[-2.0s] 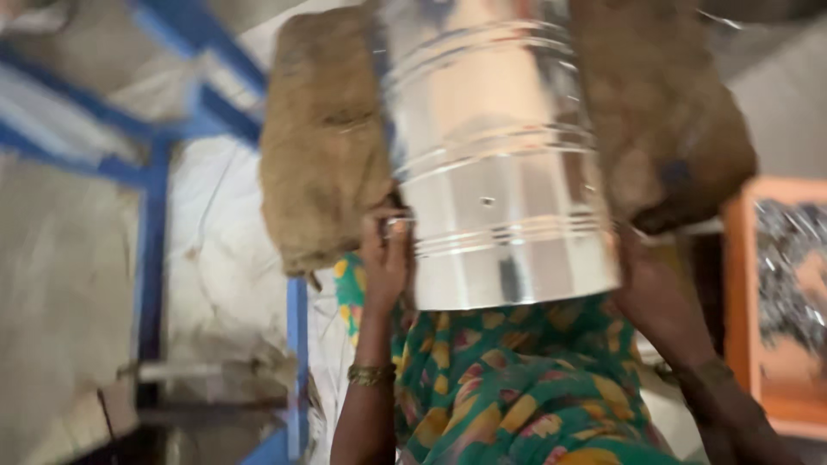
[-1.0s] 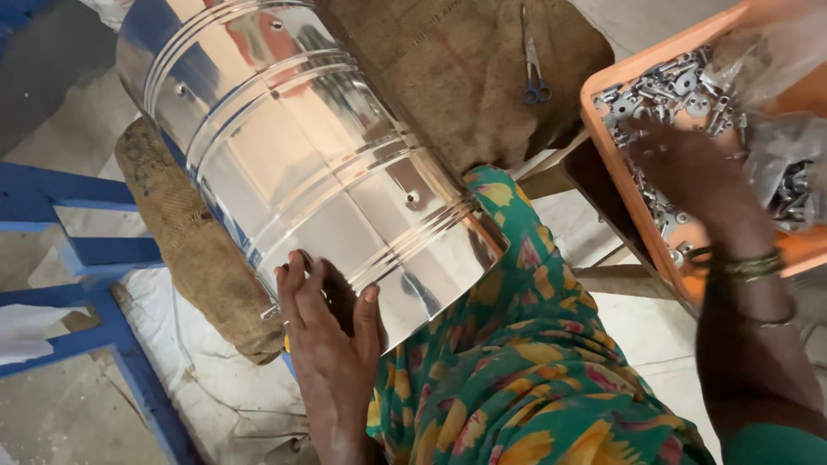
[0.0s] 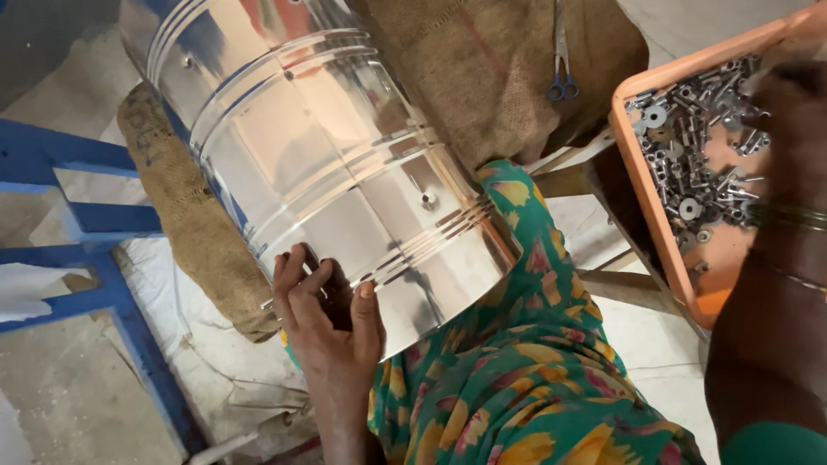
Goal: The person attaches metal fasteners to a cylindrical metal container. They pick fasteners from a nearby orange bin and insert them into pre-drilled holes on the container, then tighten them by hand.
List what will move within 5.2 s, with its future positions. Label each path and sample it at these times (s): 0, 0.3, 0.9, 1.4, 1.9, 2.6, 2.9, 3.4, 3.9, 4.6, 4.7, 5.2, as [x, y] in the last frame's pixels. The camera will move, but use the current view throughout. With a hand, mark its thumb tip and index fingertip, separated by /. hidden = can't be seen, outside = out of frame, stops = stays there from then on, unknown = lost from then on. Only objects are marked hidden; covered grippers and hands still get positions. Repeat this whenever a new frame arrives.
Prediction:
shiny steel cylindrical container: [317, 155] [317, 161] [317, 160] [326, 156] [327, 142] [323, 139] [333, 152] [336, 161] [336, 152] [329, 148] stops
small metal bolt fastener: hidden hidden hidden hidden hidden hidden hidden [617, 132] [381, 249] [403, 207] [392, 207] [371, 234]
round metal washer: hidden hidden hidden hidden hidden hidden hidden hidden [371, 243] [392, 185] [382, 177] [371, 202]
left hand: [367, 282]/[328, 268] [361, 284]/[325, 272] [351, 277]/[325, 274] [345, 272]/[324, 266] [342, 262]/[320, 257] [344, 269]/[322, 263] [362, 267]/[334, 259] [368, 270]/[347, 258] [355, 261]/[351, 253] [346, 249]/[335, 217] [335, 245]/[331, 217] [375, 253]/[349, 244]
right hand: [750, 91]/[756, 77] [732, 114]/[738, 104] [708, 139]/[718, 125] [798, 80]/[784, 78] [744, 126]/[753, 122] [742, 130]/[750, 133] [711, 145]/[734, 146] [630, 146]/[624, 135] [365, 268]/[361, 252] [390, 162]/[365, 163] [398, 144]/[363, 151] [391, 169]/[346, 173]

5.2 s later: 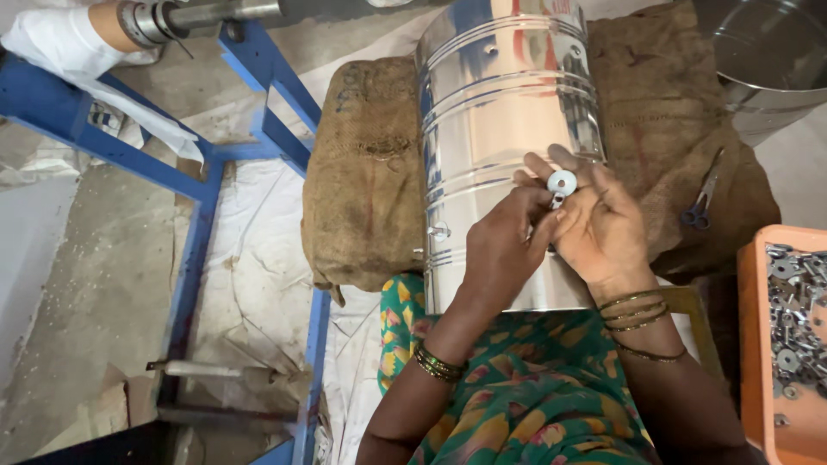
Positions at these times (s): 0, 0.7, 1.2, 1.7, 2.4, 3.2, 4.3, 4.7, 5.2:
shiny steel cylindrical container: [512, 145] [512, 145] [512, 145] [512, 145] [512, 145] [512, 145] [512, 145] [531, 147] [508, 137]
small metal bolt fastener: [556, 203] [532, 190] [524, 187] [497, 197] [508, 205] [518, 204] [485, 193] [497, 193] [499, 209]
round metal washer: [562, 183] [550, 189] [546, 189] [542, 194] [526, 214] [533, 209] [541, 197] hidden hidden
left hand: [561, 213]/[544, 198] [537, 198]/[533, 188] [531, 195]/[517, 179] [490, 185]/[495, 187] [492, 184]/[509, 191] [527, 200]/[525, 196] [502, 187]/[506, 181] [515, 191]/[514, 185] [523, 194]/[523, 188]
right hand: [601, 165]/[555, 155] [564, 192]/[534, 160] [546, 195]/[526, 178] [545, 197]/[532, 186] [531, 212]/[531, 205] [533, 212]/[531, 191] [537, 207]/[538, 185] [542, 219]/[528, 191] [526, 246]/[530, 195]

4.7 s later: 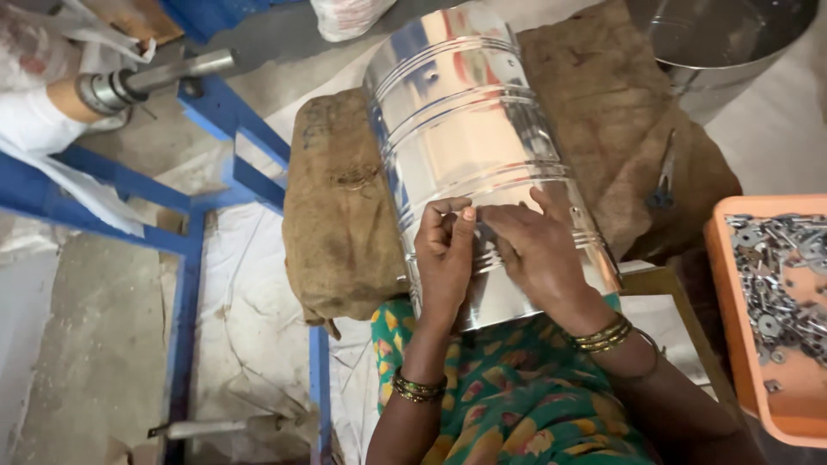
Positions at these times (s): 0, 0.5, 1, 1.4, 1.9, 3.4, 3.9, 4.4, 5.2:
shiny steel cylindrical container: [485, 165] [461, 159] [451, 178] [456, 177] [450, 177] [472, 180] [473, 174] stops
small metal bolt fastener: [455, 216] [458, 231] hidden hidden hidden [480, 236] [482, 231] [488, 231] [490, 230]
left hand: [470, 212]/[469, 206] [476, 215]/[477, 208] [456, 238]/[452, 197] [448, 251]/[448, 196] [466, 266]/[454, 200] [492, 241]/[477, 241] [496, 238]/[478, 238] [500, 238]/[483, 231] [500, 237]/[484, 229]
right hand: [500, 235]/[482, 210] [490, 262]/[485, 213] [485, 263]/[479, 222] [483, 255]/[472, 228] [482, 252]/[479, 232] [533, 252]/[518, 233] [546, 256]/[526, 238] [549, 252]/[527, 232] [550, 244]/[525, 225]

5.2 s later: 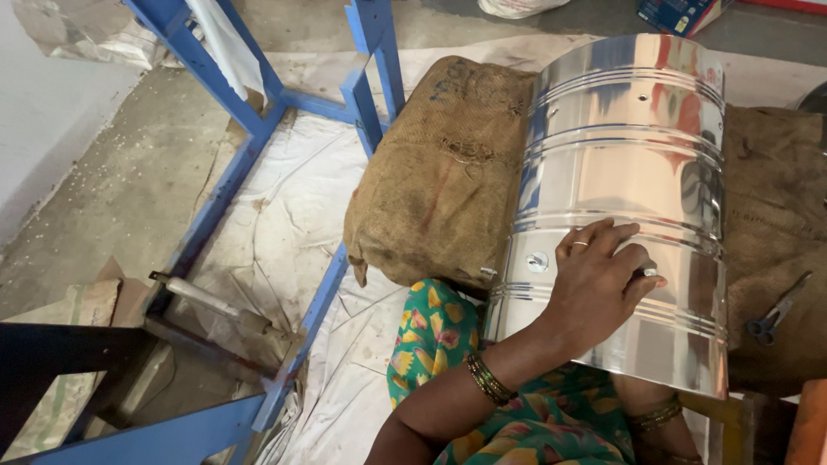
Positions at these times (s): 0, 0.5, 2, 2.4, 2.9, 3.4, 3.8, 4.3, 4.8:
right hand: [670, 314]/[645, 282] [664, 317]/[644, 286] [629, 331]/[628, 301] [658, 321]/[638, 291] [656, 324]/[634, 294] [652, 322]/[643, 290] [657, 322]/[636, 293] [648, 319]/[628, 291] [646, 312]/[628, 286]

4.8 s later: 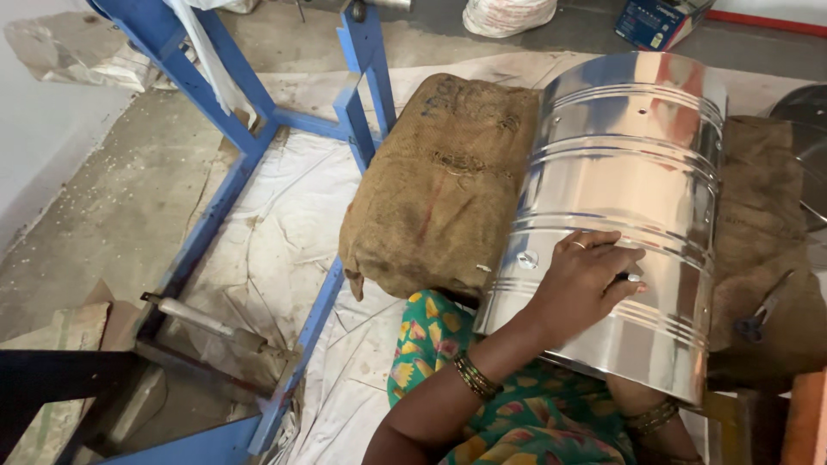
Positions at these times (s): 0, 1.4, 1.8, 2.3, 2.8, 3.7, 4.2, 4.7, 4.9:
shiny steel cylindrical container: [611, 222] [622, 204] [630, 206] [630, 206] [627, 208] [570, 191] [594, 191] [630, 209] [627, 211]
small metal bolt fastener: [633, 276] [638, 265] [642, 268] [645, 269] [630, 265] [526, 266] [482, 267] stops
left hand: [640, 288]/[641, 255] [654, 275]/[640, 248] [656, 278]/[641, 267] [658, 280]/[647, 267] [645, 278]/[634, 265] [509, 283]/[482, 239] [574, 295]/[534, 237] [603, 309]/[564, 245] [620, 330]/[598, 263]
right hand: [640, 313]/[622, 289] [644, 313]/[627, 290] [646, 315]/[629, 293] [642, 312]/[624, 293] [625, 321]/[625, 303] [615, 370]/[657, 305] [648, 372]/[666, 318] [681, 387]/[715, 335] [688, 381]/[703, 343]

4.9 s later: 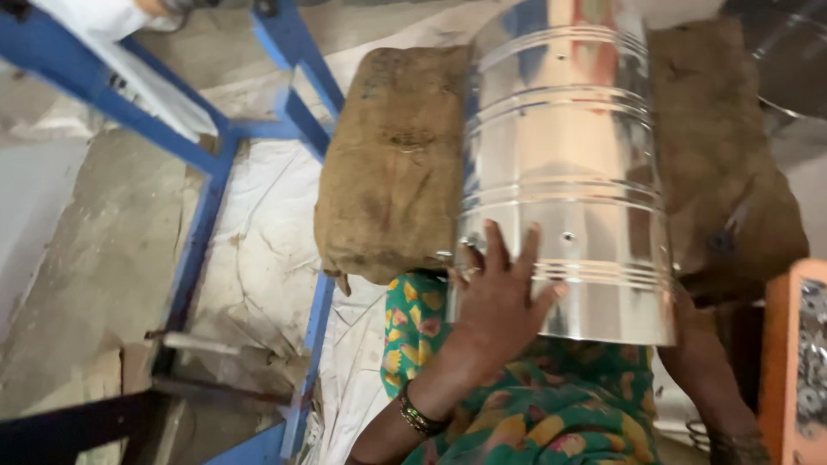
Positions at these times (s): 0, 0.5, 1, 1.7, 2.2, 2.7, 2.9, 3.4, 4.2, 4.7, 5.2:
shiny steel cylindrical container: [560, 165] [545, 175] [524, 186] [537, 175] [541, 183] [536, 191] [539, 193] [552, 165] [553, 169] [599, 152] hidden
small metal bolt fastener: [443, 256] [443, 256] [450, 248] [432, 245] [435, 249] hidden hidden hidden hidden [438, 230] [438, 230]
left hand: [563, 291]/[532, 228] [516, 295]/[472, 233] [447, 248]/[448, 238] [440, 239]/[436, 234] [444, 247]/[439, 237] [443, 245]/[430, 248] [448, 242]/[436, 246] [449, 233]/[440, 240] [485, 216]/[459, 185] [589, 267]/[567, 199] unknown
right hand: [654, 317]/[662, 276] [649, 321]/[671, 271] [653, 357]/[656, 339] [555, 307]/[555, 292] [552, 287]/[551, 267] [545, 288]/[544, 267] [544, 285]/[543, 263] [564, 284]/[562, 267] [578, 337]/[564, 327] [799, 386]/[785, 366] outside

